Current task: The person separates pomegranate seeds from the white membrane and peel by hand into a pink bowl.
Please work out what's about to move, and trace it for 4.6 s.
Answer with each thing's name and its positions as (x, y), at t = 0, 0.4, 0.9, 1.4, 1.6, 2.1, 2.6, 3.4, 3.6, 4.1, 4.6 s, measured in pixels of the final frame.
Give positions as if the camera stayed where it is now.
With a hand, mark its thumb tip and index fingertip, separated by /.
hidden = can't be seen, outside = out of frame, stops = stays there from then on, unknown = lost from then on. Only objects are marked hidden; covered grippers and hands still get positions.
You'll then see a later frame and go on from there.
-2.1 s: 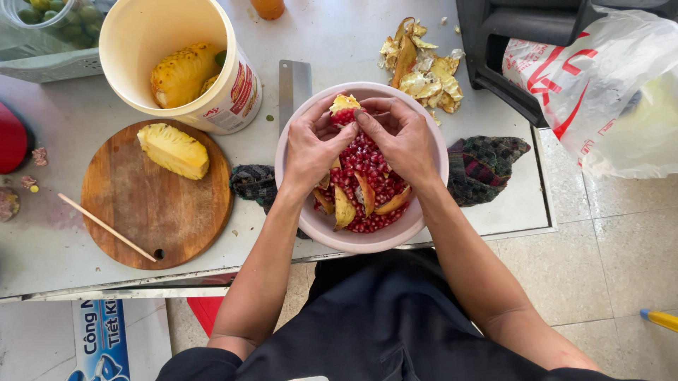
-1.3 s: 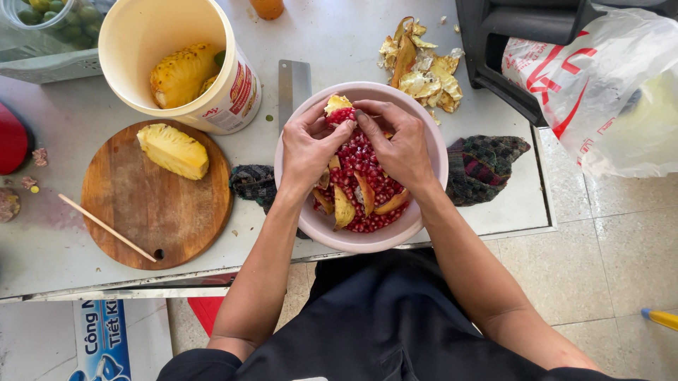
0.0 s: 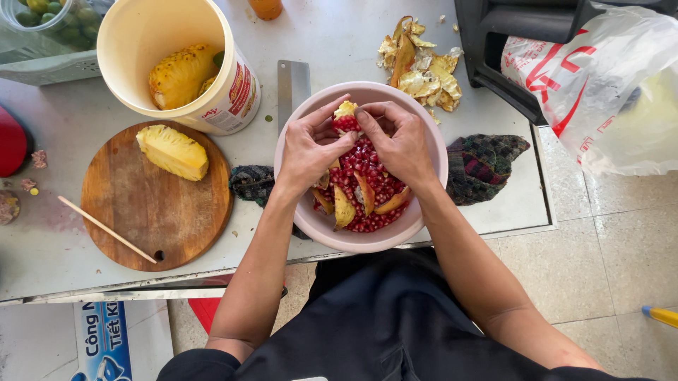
pomegranate chunk with red seeds and white membrane: (345, 117) (342, 114) (346, 120) (339, 114) (339, 115) (333, 115) (329, 118) (328, 115) (327, 111) (336, 115) (341, 119)
left hand: (353, 137)/(346, 93) (349, 131)/(341, 99) (354, 131)/(344, 107) (348, 122)/(335, 103) (348, 124)/(336, 105) (337, 126)/(335, 102) (331, 128)/(333, 99) (327, 120)/(333, 95) (318, 109)/(327, 99) (323, 111)/(336, 106) (347, 126)/(348, 112)
right hand: (361, 114)/(360, 110) (375, 107)/(365, 109) (365, 112)/(363, 106) (359, 116)/(358, 103) (358, 117)/(358, 106) (354, 125)/(353, 113) (354, 129)/(350, 120) (352, 138)/(349, 122) (355, 137)/(353, 125) (359, 121)/(355, 116) (368, 116)/(359, 123)

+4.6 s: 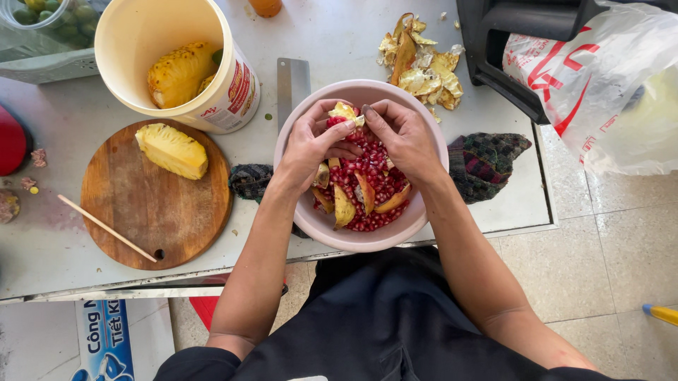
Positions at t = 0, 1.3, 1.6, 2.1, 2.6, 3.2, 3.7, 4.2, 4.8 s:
pomegranate chunk with red seeds and white membrane: (342, 116) (341, 119) (341, 113) (356, 107) (354, 106) (352, 113) (348, 113) stops
left hand: (348, 123)/(349, 109) (334, 109)/(339, 105) (329, 99)/(338, 99) (340, 107)/(350, 97) (340, 108)/(346, 100) (340, 112)/(344, 109) (330, 107)/(341, 111) (333, 107)/(345, 113) (327, 109)/(345, 110)
right hand: (369, 114)/(360, 120) (421, 63)/(425, 52) (431, 66)/(451, 38) (372, 102)/(368, 94) (378, 103)/(366, 95) (364, 114)/(360, 103) (370, 112)/(359, 97) (371, 109)/(361, 105) (367, 108)/(354, 102)

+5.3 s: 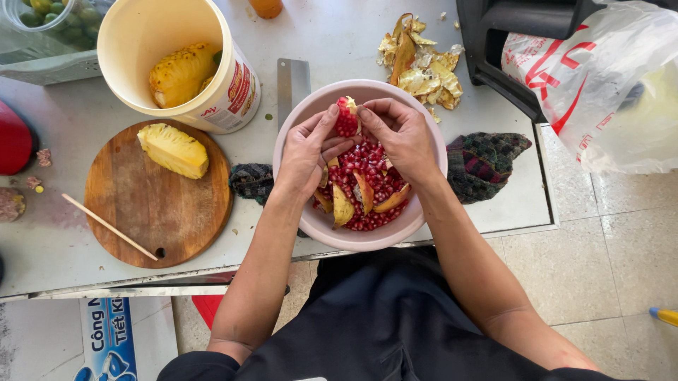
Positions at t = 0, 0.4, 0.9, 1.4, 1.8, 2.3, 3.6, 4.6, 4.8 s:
pomegranate chunk with red seeds and white membrane: (346, 116) (343, 117) (352, 116) (353, 117) (353, 117) (350, 120) (360, 114) (345, 108) (348, 106)
left hand: (331, 110)/(347, 111) (327, 108)/(341, 110) (337, 110)/(351, 107) (341, 111)/(353, 108) (341, 112)/(351, 107) (335, 108)/(344, 108) (349, 114)/(355, 104) (331, 109)/(339, 96) (325, 105)/(340, 101)

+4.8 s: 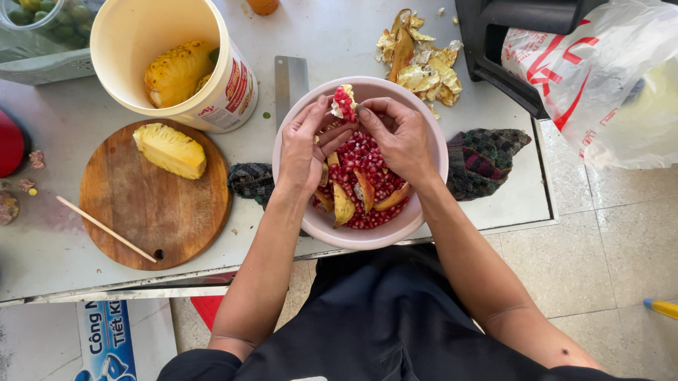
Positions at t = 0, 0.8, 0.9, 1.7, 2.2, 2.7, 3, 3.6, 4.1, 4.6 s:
pomegranate chunk with red seeds and white membrane: (344, 104) (332, 108) (328, 110) (329, 122) (331, 139) (334, 135) (348, 118) stops
left hand: (321, 103)/(336, 98) (331, 109)/(330, 95) (329, 108)/(329, 95) (332, 108)/(334, 106) (352, 123)/(356, 115) (357, 126)/(352, 123) (341, 124)/(342, 97) (347, 119)/(346, 104) stops
right hand: (362, 113)/(358, 107) (358, 122)/(354, 110) (358, 120)/(353, 107) (356, 122)/(359, 112) (366, 112)/(366, 107) (378, 99)/(381, 97) (425, 73)/(434, 56) (362, 113)/(358, 101) (358, 115)/(355, 105) (375, 98)/(360, 100)

